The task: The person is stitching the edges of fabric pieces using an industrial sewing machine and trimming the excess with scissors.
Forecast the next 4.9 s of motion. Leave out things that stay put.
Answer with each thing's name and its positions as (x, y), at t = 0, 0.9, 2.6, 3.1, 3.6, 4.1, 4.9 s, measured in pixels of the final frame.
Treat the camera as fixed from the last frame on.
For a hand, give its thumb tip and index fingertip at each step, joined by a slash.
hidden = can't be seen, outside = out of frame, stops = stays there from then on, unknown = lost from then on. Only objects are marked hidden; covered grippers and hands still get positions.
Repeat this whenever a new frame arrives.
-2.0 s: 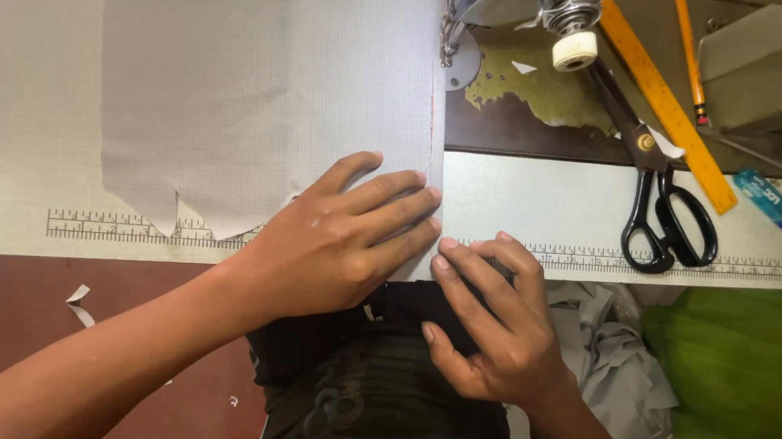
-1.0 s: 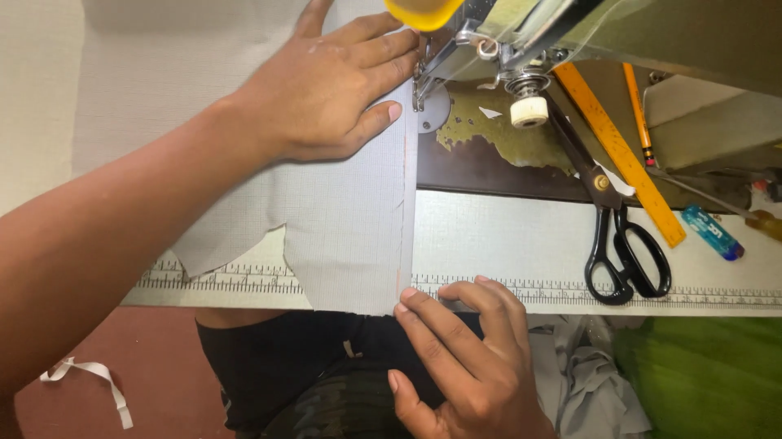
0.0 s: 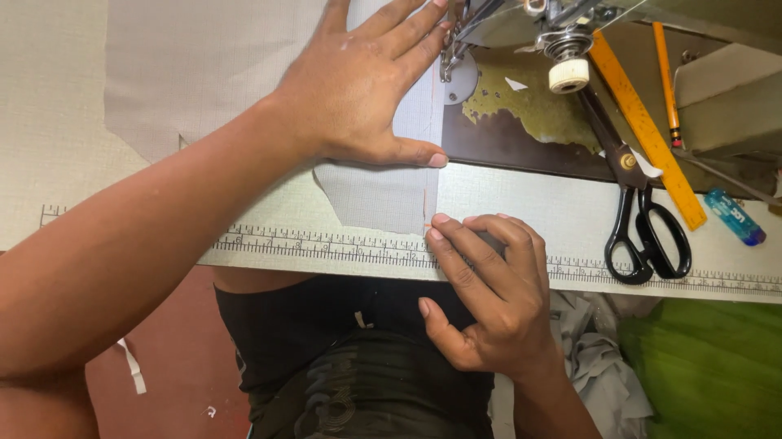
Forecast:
light grey fabric piece: (269, 67) outside outside outside outside (51, 93) (82, 123)
black-handled tailor's scissors: (632, 180) (632, 180) (632, 180) (632, 180) (632, 180) (611, 209) (443, 271)
left hand: (447, 161)/(446, 24) (431, 73)/(419, 26) outside outside outside (342, 191)/(296, 75) (356, 207)/(295, 75)
right hand: (422, 295)/(430, 234) (427, 272)/(440, 198) unknown

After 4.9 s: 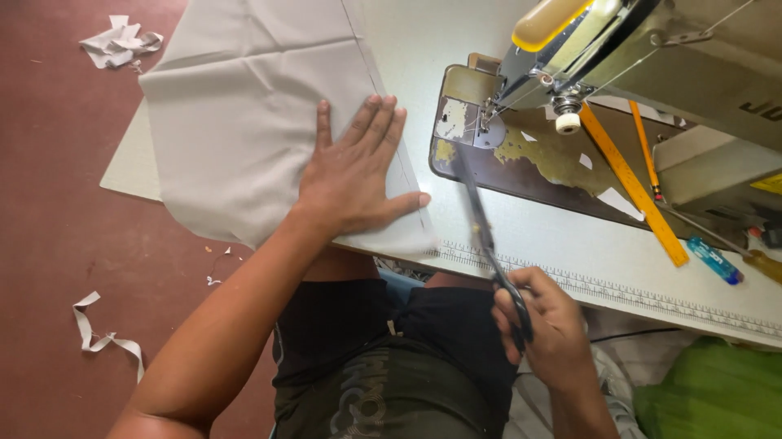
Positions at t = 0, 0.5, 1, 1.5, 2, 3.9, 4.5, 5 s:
light grey fabric piece: (275, 116) (307, 119) (387, 196) (373, 153) (386, 171) (434, 247) (414, 242) (338, 106)
black-handled tailor's scissors: (489, 250) (616, 212) (623, 213) stops
left hand: (432, 194)/(402, 107) (429, 231)/(439, 238) (423, 356)/(425, 354) (406, 23)/(384, 19) (405, 81)/(429, 76) (129, 174)/(147, 128) (174, 194)/(143, 172) unknown
right hand: (500, 292)/(499, 298) (607, 263)/(624, 237) (481, 274)/(467, 240) (478, 240)/(481, 220) (493, 237)/(494, 236) (638, 261)/(659, 246) (642, 251)/(644, 231) (600, 23)/(610, 50)

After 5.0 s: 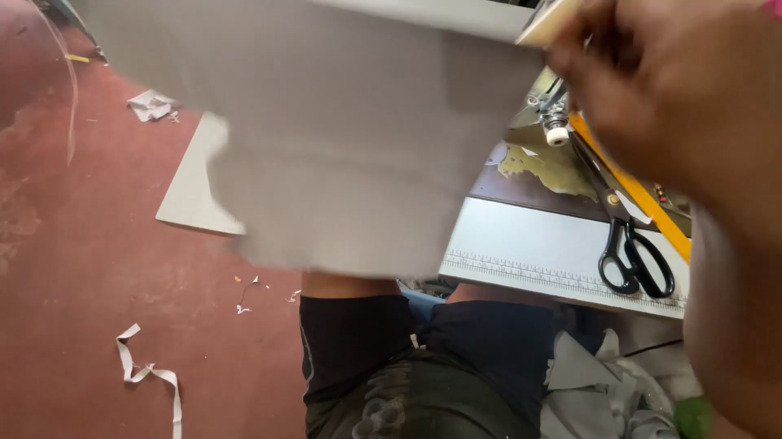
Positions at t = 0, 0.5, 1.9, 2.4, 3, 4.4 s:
light grey fabric piece: (342, 134) (354, 123) (354, 177) (418, 165) (431, 160) (398, 161)
black-handled tailor's scissors: (617, 212) (617, 212) (546, 315) (512, 312) (511, 266) (494, 278)
right hand: (553, 48)/(566, 69) (475, 183)/(467, 192) (589, 388)/(546, 382) (561, 362)/(501, 387) (546, 309)/(481, 336) (535, 323)/(478, 351)

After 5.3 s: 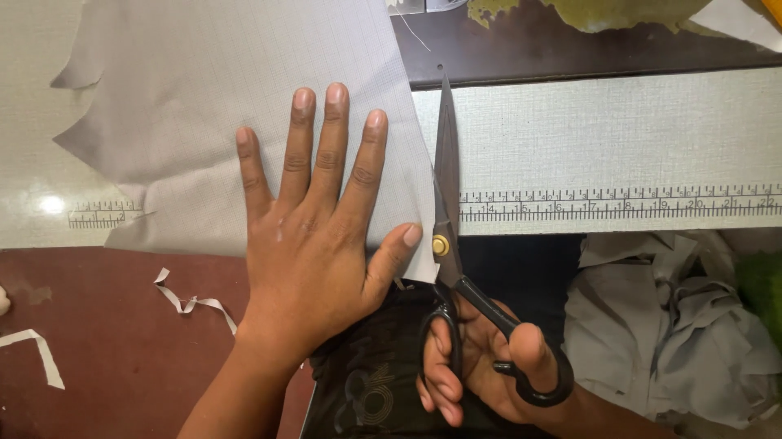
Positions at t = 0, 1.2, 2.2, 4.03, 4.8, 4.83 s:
light grey fabric piece: (244, 122) (254, 144) (264, 178) hidden (198, 111) (192, 115)
black-handled tailor's scissors: (447, 266) (446, 277) (439, 257) (695, 98) (673, 225) (673, 226)
left hand: (421, 223)/(379, 113) (413, 210)/(367, 96) (386, 170)/(349, 61) unknown
right hand: (533, 328)/(446, 351) (515, 351)/(446, 357) (504, 326)/(437, 340) (646, 194)/(742, 186) (679, 317)/(685, 290) (680, 317)/(685, 291)

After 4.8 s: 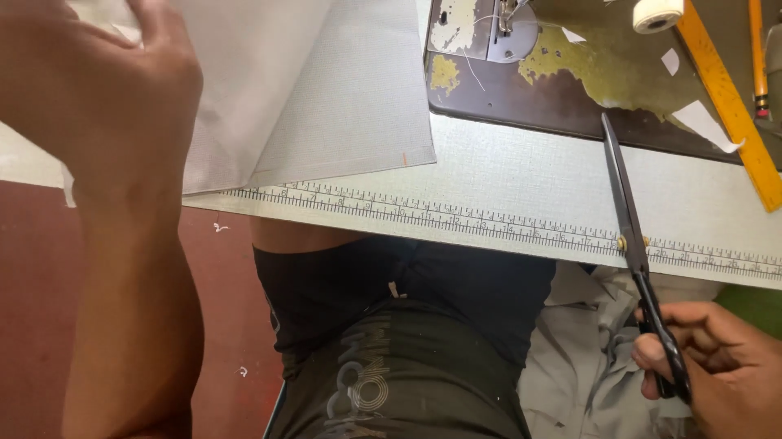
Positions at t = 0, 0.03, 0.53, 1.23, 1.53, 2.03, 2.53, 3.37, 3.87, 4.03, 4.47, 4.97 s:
light grey fabric piece: (263, 85) (263, 87) (251, 112) (275, 88) (278, 92) (281, 100) (293, 90) (301, 86) (298, 85) (291, 85) (300, 103) (275, 105)
black-handled tailor's scissors: (638, 262) (638, 263) (553, 323) (497, 296) (497, 296) (498, 300) (498, 307) (499, 302) (520, 324) (561, 348) (521, 352) (503, 311)
left hand: outside/(108, 84) (139, 1)/(118, 53) (399, 152)/(368, 50) (430, 178)/(394, 67) (430, 179)/(394, 68) (432, 176)/(395, 71) (434, 175)/(396, 71) (438, 196)/(398, 88) (442, 201)/(396, 88) (465, 229)/(418, 126) (427, 206)/(423, 214) (417, 198)/(412, 211)
right hand: (636, 337)/(641, 317) (637, 337)/(641, 317) (596, 399)/(570, 384) (480, 376)/(507, 351) (481, 374)/(502, 347) (478, 384)/(506, 351) (487, 386)/(502, 363) (483, 370)/(508, 359) (536, 379)/(550, 360) (577, 411)/(574, 393) (554, 394)/(544, 419) (506, 376)/(510, 379)

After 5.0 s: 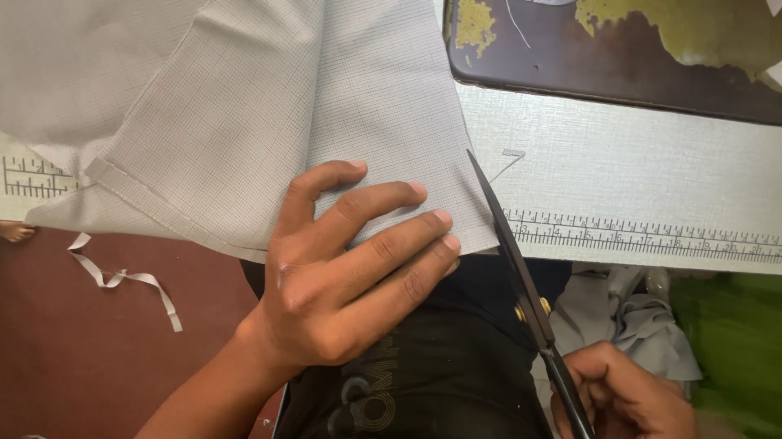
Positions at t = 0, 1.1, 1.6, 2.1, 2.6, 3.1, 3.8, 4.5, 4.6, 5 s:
light grey fabric piece: (238, 110) (256, 56) (263, 44) (260, 35) (270, 29) (285, 21) (286, 29) (252, 70) (249, 78) (237, 93)
black-handled tailor's scissors: (539, 329) (526, 316) (519, 318) (518, 297) (505, 281) (499, 267) (501, 255) (515, 268) (535, 300) (514, 278)
left hand: (454, 235)/(446, 248) (469, 240)/(459, 257) (471, 243)/(466, 257) (468, 252)/(468, 263) (468, 261)/(470, 270) (448, 327)/(473, 274) (465, 300)/(475, 288) (410, 145)/outside (405, 154)/outside (416, 207)/(340, 13)
right hand: (550, 417)/(547, 405) (529, 393)/(539, 403) (540, 397)/(523, 401) (499, 386)/(534, 398) (475, 379)/(545, 380) (472, 373)/(534, 361) (475, 360)/(537, 361) (500, 363)/(545, 367) (548, 374)/(574, 383) (506, 380)/(566, 370)

